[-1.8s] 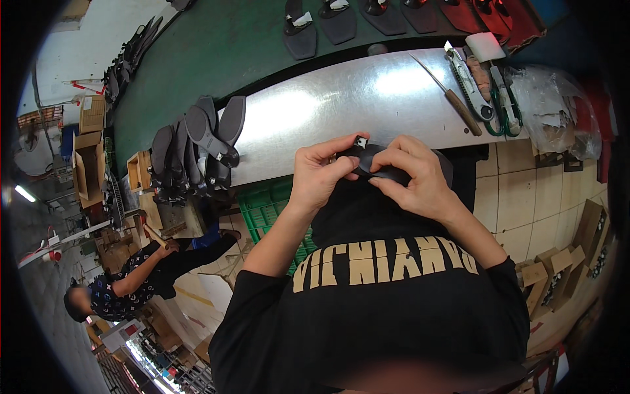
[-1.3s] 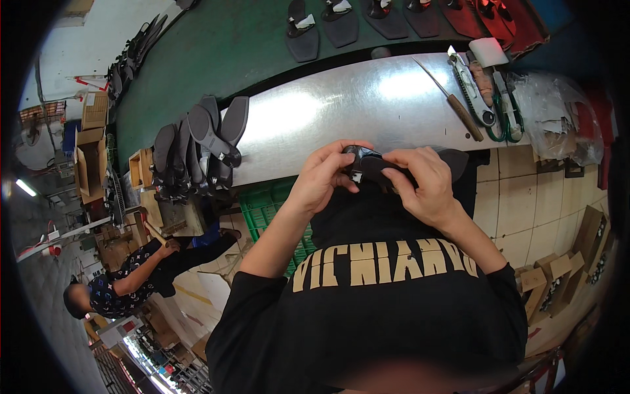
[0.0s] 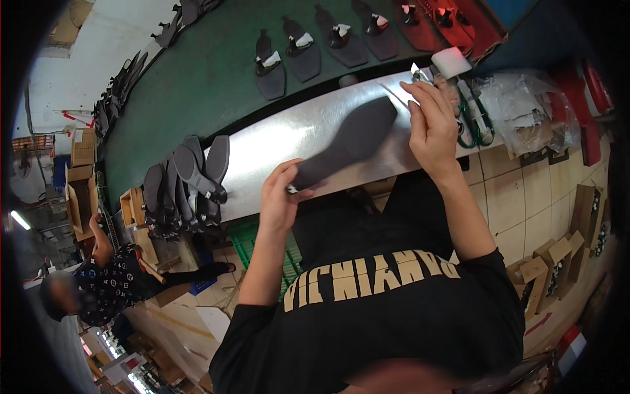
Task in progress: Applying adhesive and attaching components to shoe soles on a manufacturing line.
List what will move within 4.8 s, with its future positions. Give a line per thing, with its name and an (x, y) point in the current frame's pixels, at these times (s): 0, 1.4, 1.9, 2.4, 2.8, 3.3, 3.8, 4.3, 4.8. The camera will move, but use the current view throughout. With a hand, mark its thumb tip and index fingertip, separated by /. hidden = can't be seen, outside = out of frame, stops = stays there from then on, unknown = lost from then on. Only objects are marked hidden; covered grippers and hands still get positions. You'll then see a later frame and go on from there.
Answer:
wooden-handled metal awl: (404, 103) (358, 185) (344, 212) (330, 210) (380, 145) (402, 113) stops
black shoe sole with heel: (349, 143) (375, 146) (354, 121) (281, 127) (189, 164) (193, 170) stops
black shoe sole: (270, 75) (270, 75) (270, 75) (270, 75) (270, 75) (270, 75) (273, 78) (370, 163) (358, 193)
glossy black heel: (267, 64) (267, 64) (267, 64) (267, 64) (267, 64) (257, 71) (262, 69) (330, 169) (323, 179)
left hand: (293, 171)/(301, 162) (269, 170)/(324, 174) (257, 159)/(303, 167) (275, 154)/(302, 167) (182, 176)/(176, 176) (253, 69)/(240, 64) (265, 78)/(257, 69) (311, 179)/(311, 157) (314, 195)/(310, 170)
right hand: (404, 111)/(402, 93) (359, 191)/(340, 179) (351, 209)/(345, 207) (337, 212)/(337, 211) (385, 147)/(382, 148) (415, 123)/(404, 99) (395, 137)/(391, 120) (369, 190)/(382, 167) (368, 207)/(355, 180)

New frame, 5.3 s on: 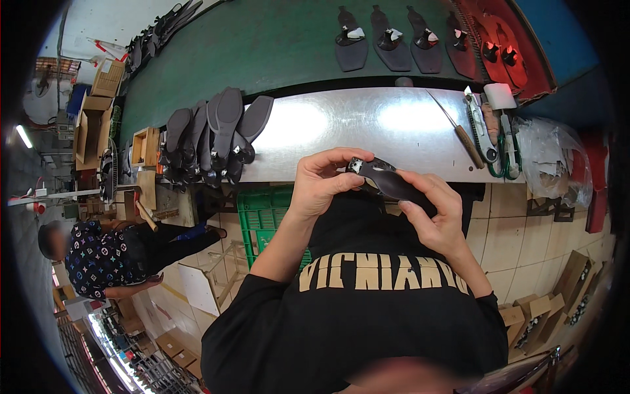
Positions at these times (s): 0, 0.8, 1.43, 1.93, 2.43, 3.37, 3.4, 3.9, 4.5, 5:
wooden-handled metal awl: (458, 128) (458, 128) (458, 128) (458, 128) (458, 128) (459, 128) (458, 127) (462, 149) (389, 176) (401, 176)
black shoe sole: (402, 189) (408, 193) (414, 193) (407, 193) (405, 193) (399, 149) (396, 135) (374, 110) (408, 132) (408, 149)
glossy black heel: (362, 169) (378, 186) (376, 175) (375, 174) (369, 183) (332, 166) (331, 161) (335, 161) (358, 177) (352, 171)
left hand: (360, 179)/(362, 155) (358, 192)/(375, 176) (365, 184)/(376, 157) (367, 181)/(375, 162) (366, 170)/(380, 165) (341, 154)/(350, 150) (336, 148)/(345, 143) (333, 138)/(347, 141) (358, 151)/(367, 156) (322, 143)/(365, 157)
right hand: (406, 202)/(404, 173) (401, 203)/(397, 176) (397, 198)/(394, 187) (388, 204)/(392, 191) (395, 193)/(402, 184) (437, 141)/(436, 132) (445, 135)/(447, 123) (451, 156)/(449, 144) (391, 182)/(383, 163) (396, 180)/(382, 164)

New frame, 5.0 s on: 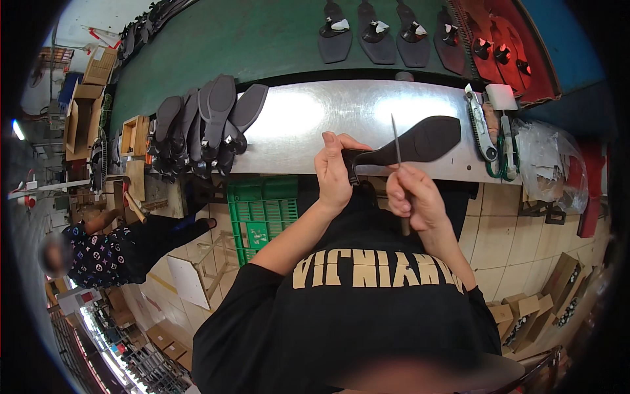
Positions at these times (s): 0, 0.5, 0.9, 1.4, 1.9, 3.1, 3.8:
wooden-handled metal awl: (401, 172) (364, 200) (380, 170) (366, 184) (457, 123) (461, 125) (461, 125)
black shoe sole: (411, 146) (408, 146) (349, 89) (313, 94) (191, 88) (222, 96) (222, 96)
glossy black heel: (350, 165) (335, 156) (362, 164) (322, 146) hidden hidden hidden
black shoe sole: (335, 40) (335, 40) (335, 40) (335, 40) (335, 40) (455, 140) (396, 182)
glossy black heel: (334, 28) (334, 28) (334, 28) (334, 28) (334, 28) (373, 135) (363, 157)
left hand: (320, 135)/(364, 151) (297, 127)/(348, 144) (343, 126)/(362, 145) (279, 107)/(309, 118) (203, 86)/(180, 73) (363, 143)/(368, 129) (359, 167)/(363, 142)
right hand: (395, 176)/(380, 159) (373, 202)/(369, 199) (381, 175)/(384, 176) (374, 188)/(375, 189) (458, 135)/(456, 117) (446, 162)/(448, 134) (400, 198)/(406, 163)

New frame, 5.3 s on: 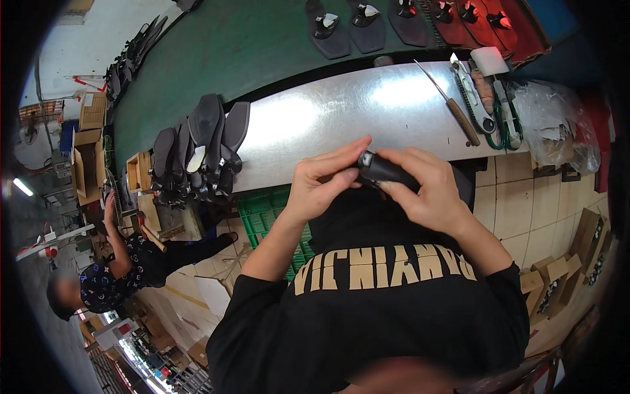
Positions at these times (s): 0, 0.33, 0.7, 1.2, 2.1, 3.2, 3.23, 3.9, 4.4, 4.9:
wooden-handled metal awl: (450, 101) (450, 101) (450, 101) (450, 101) (450, 101) (374, 174) (374, 175) (376, 177) (381, 154) (386, 166)
black shoe sole: (399, 175) (407, 176) (399, 178) (397, 173) (395, 195) (362, 99) (362, 99) (371, 110) (375, 111) (402, 126)
glossy black heel: (367, 164) (365, 161) (363, 163) (356, 161) (353, 200) (338, 167) (339, 166) (341, 157) (348, 172) (338, 166)
left hand: (349, 174)/(365, 150) (353, 170)/(363, 141) (352, 172)/(361, 145) (343, 162)/(356, 134) (366, 184)/(366, 182) (328, 133)/(339, 138) (329, 132)/(340, 137) (338, 135)/(354, 136) (340, 138)/(352, 144) (292, 147)/(349, 150)
right hand: (390, 186)/(385, 156) (385, 181)/(384, 174) (378, 193)/(380, 178) (377, 189)/(377, 179) (382, 190)/(383, 185) (381, 178)/(369, 150) (378, 179)/(367, 149) (377, 182)/(373, 144) (383, 165)/(371, 147) (384, 172)/(368, 161)

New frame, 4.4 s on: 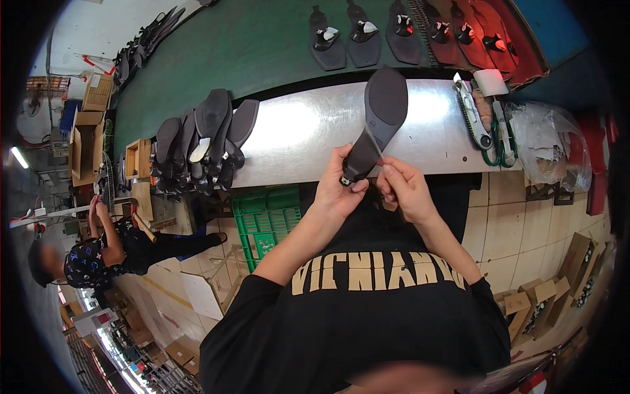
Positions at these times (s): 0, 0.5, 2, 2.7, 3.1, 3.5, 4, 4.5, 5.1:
wooden-handled metal awl: (383, 162) (388, 172) (372, 180) (391, 182) (401, 141) (403, 145) (408, 163) (399, 155) (426, 120)
black shoe sole: (378, 122) (403, 139) (333, 108) (348, 107) (365, 111) (385, 113) (359, 105) (371, 118) (181, 133)
left hand: (345, 143)/(355, 150) (300, 144)/(353, 154) (303, 122)/(347, 144) (329, 127)/(358, 133) (341, 127)/(367, 138) (355, 137)/(380, 155) (342, 136)/(366, 145) (349, 137)/(371, 144) (161, 153)/(147, 142)
right hand: (384, 172)/(373, 154) (384, 178)/(370, 166) (372, 191)/(374, 186) (371, 171)/(364, 157) (382, 151)/(377, 151) (385, 164)/(381, 166) (379, 158)/(376, 155) (376, 161)/(377, 162) (430, 131)/(422, 117)

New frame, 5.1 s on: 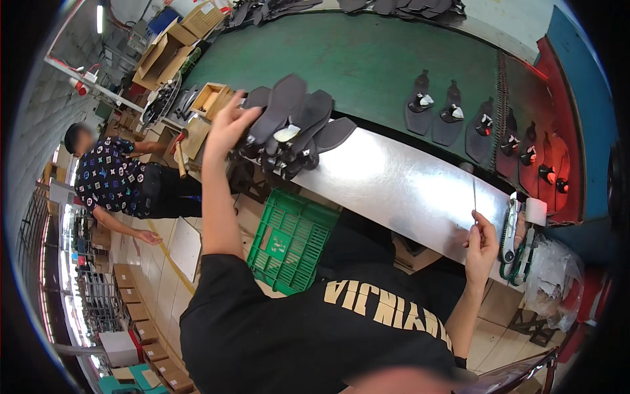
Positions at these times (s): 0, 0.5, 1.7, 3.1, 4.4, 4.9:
wooden-handled metal awl: (475, 219) (491, 217) (492, 230) stops
black shoe sole: (279, 108) (317, 115) stops
black shoe sole: (418, 113) (418, 113) (437, 242) (438, 246) (441, 253) (440, 261)
glossy black heel: (420, 102) (419, 100) (416, 215) (426, 227) (419, 225) (410, 240)
left hand: (259, 114)/(250, 96) (424, 106)/(415, 87) (412, 221)/(423, 203) (412, 226)/(434, 214) (415, 219)/(430, 206) (417, 235)/(422, 231)
right hand: (475, 229)/(475, 215) (493, 227)/(499, 214) (430, 255)/(449, 227) (433, 246)/(443, 229) (427, 253)/(434, 245) (433, 250)/(445, 241)

